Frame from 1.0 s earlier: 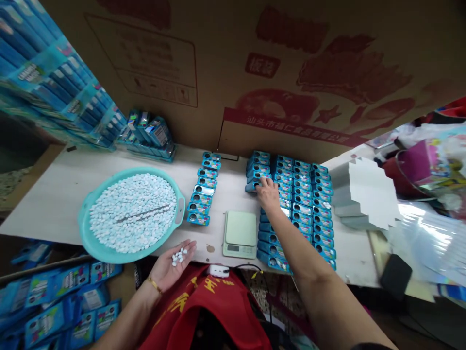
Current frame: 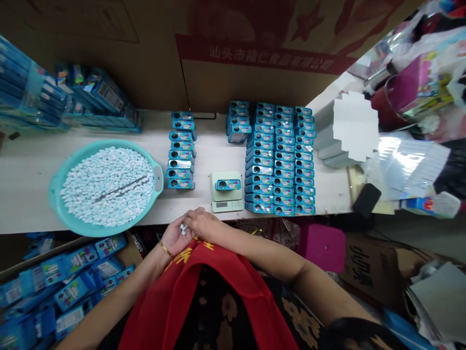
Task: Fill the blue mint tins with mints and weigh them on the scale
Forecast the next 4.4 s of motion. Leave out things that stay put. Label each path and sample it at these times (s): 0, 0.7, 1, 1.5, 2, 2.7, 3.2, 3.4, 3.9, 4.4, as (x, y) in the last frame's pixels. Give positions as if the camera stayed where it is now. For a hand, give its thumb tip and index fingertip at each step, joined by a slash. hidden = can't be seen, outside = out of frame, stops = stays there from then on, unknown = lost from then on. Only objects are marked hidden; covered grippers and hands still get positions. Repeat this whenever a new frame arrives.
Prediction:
blue mint tin: (229, 184) (229, 184) (229, 184) (229, 184) (229, 184) (227, 184) (189, 202) (170, 198) (176, 194) (176, 194)
blue mint tin: (241, 129) (241, 129) (241, 129) (241, 129) (241, 129) (241, 129) (241, 129) (241, 129) (235, 132) (226, 186)
handful of white mints: (183, 229) (192, 213) (193, 217) (186, 231) (189, 226) (178, 228) (175, 228) (176, 221) (180, 224) (195, 214)
left hand: (189, 215)/(194, 212) (197, 202)/(205, 198) (195, 205)/(205, 203) (191, 212)/(203, 209) (195, 211)/(205, 210) (181, 216)/(181, 219) (176, 219)/(179, 218) (179, 210)/(180, 209) (184, 214)/(186, 210) (192, 205)/(199, 202)
right hand: (192, 225)/(188, 224) (225, 186)/(220, 185) (212, 203)/(206, 198) (192, 228)/(188, 229) (225, 190)/(220, 189) (234, 191)/(233, 175) (198, 209)/(195, 197) (183, 204)/(178, 193) (237, 135)/(235, 136) (222, 198)/(217, 194)

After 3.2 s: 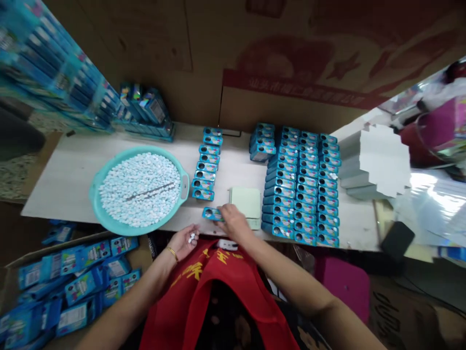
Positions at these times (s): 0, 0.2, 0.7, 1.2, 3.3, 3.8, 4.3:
blue mint tin: (213, 214) (197, 207) (204, 205) stops
blue mint tin: (265, 150) (265, 150) (259, 151) (248, 203) stops
handful of white mints: (192, 237) (194, 230) (198, 234) (216, 226) (127, 206) (195, 211) (205, 220)
left hand: (194, 228)/(198, 227) (198, 219)/(200, 218) (203, 225)/(205, 220) (214, 216)/(221, 215) (117, 201)/(123, 200) (193, 202)/(198, 197) (208, 212)/(211, 209)
right hand: (218, 221)/(216, 209) (204, 215)/(201, 203) (262, 154)/(260, 155) (244, 214)/(239, 210) (222, 236)/(216, 235) (203, 224)/(200, 211) (211, 223)/(207, 218)

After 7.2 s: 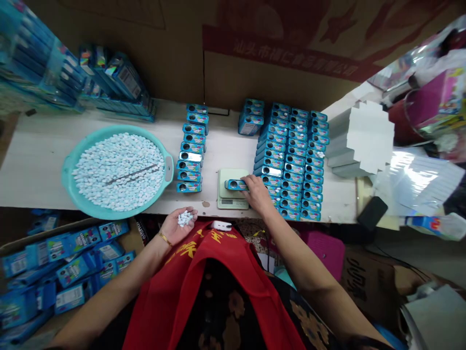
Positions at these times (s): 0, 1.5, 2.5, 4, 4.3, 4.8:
blue mint tin: (237, 184) (186, 196) stops
blue mint tin: (253, 119) (229, 183) (240, 180) (240, 180) (240, 180) (236, 179)
handful of white mints: (186, 218) (194, 208) (197, 222) (193, 213) stops
left hand: (188, 211)/(192, 209) (195, 197)/(201, 197) (201, 211)/(205, 209) (195, 205)/(201, 200) stops
right hand: (243, 191)/(241, 179) (242, 185)/(231, 186) (206, 222)/(202, 219) (257, 184)/(252, 180) (249, 183)/(245, 179) (238, 183)/(234, 176)

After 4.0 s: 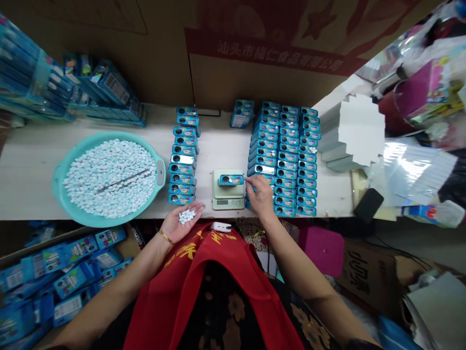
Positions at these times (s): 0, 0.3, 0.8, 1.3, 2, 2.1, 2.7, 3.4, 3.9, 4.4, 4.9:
blue mint tin: (232, 180) (232, 180) (227, 180) (201, 213) (174, 206) stops
blue mint tin: (243, 111) (243, 111) (243, 111) (243, 111) (243, 111) (243, 111) (238, 113) (232, 145) (226, 184) stops
blue mint tin: (244, 103) (244, 103) (244, 103) (244, 103) (244, 103) (244, 103) (244, 103) (244, 103) (244, 103) (244, 103) (233, 116)
handful of white mints: (186, 216) (186, 217) (186, 215) (170, 229) (179, 218) (180, 218) (163, 241) (174, 220) (182, 212) (178, 225) (176, 221)
left hand: (188, 208)/(194, 203) (186, 208)/(193, 203) (187, 206)/(193, 200) (173, 220)/(176, 219) (184, 210)/(180, 210) (185, 209)/(180, 209) (169, 229)/(166, 232) (180, 208)/(181, 209) (186, 201)/(188, 203) (181, 214)/(182, 214) (179, 211)/(180, 211)
right hand: (248, 183)/(243, 179) (240, 182)/(236, 178) (230, 183)/(226, 177) (204, 216)/(200, 205) (178, 216)/(165, 195) (178, 216)/(165, 195) (240, 121)/(241, 99) (238, 143)/(234, 136) (230, 182)/(224, 175) (231, 143)/(227, 142) (234, 130)/(234, 127)

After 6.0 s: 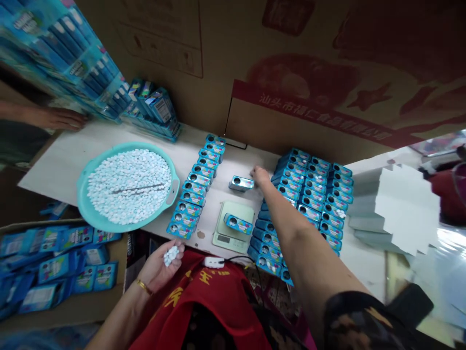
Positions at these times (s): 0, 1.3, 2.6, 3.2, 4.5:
blue mint tin: (238, 224) (238, 224) (241, 164) (238, 148) (238, 148)
blue mint tin: (242, 183) (242, 183) (242, 183) (242, 183) (233, 220)
handful of white mints: (171, 256) (167, 265) (153, 254) (149, 252) (170, 261)
left hand: (177, 243)/(178, 243) (174, 255)/(178, 255) (160, 243)/(163, 241) (155, 242)/(158, 239) (177, 251)/(182, 249)
right hand: (252, 171)/(251, 171) (256, 242)/(250, 237) (249, 170)/(245, 170) (241, 166)/(241, 167) (234, 231)/(235, 216)

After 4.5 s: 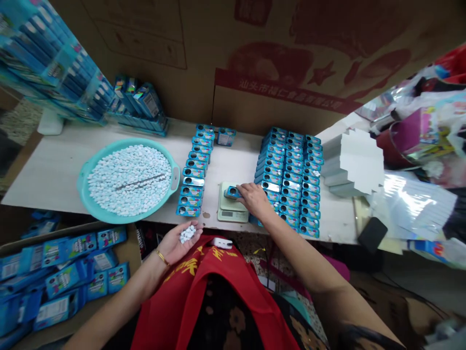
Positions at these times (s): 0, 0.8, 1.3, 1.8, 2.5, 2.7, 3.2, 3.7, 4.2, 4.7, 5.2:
blue mint tin: (234, 192) (240, 192) (240, 192) (237, 191) (229, 190) (231, 192) (241, 192) (242, 194) (242, 194) (240, 192) (224, 141)
handful of white mints: (187, 234) (195, 240) (197, 231) (204, 215) (214, 195) (216, 197) (205, 201) (188, 216) (189, 217) (188, 217) (172, 227)
left hand: (191, 226)/(195, 223) (200, 228)/(203, 228) (199, 220)/(202, 220) (142, 186)/(144, 185) (215, 183)/(219, 186) (218, 185)/(220, 188) (208, 191)/(213, 192) (193, 211)/(198, 203) (194, 214)/(199, 202) (194, 214)/(198, 202) (177, 219)/(177, 207)
right hand: (236, 200)/(235, 189) (203, 239)/(199, 235) (227, 219)/(224, 206) (240, 197)/(240, 186) (236, 199)/(231, 185) (239, 202)/(233, 189) (243, 197)/(244, 186) (274, 190)/(276, 179) (252, 199)/(256, 184) (244, 202)/(244, 189) (228, 143)/(226, 135)

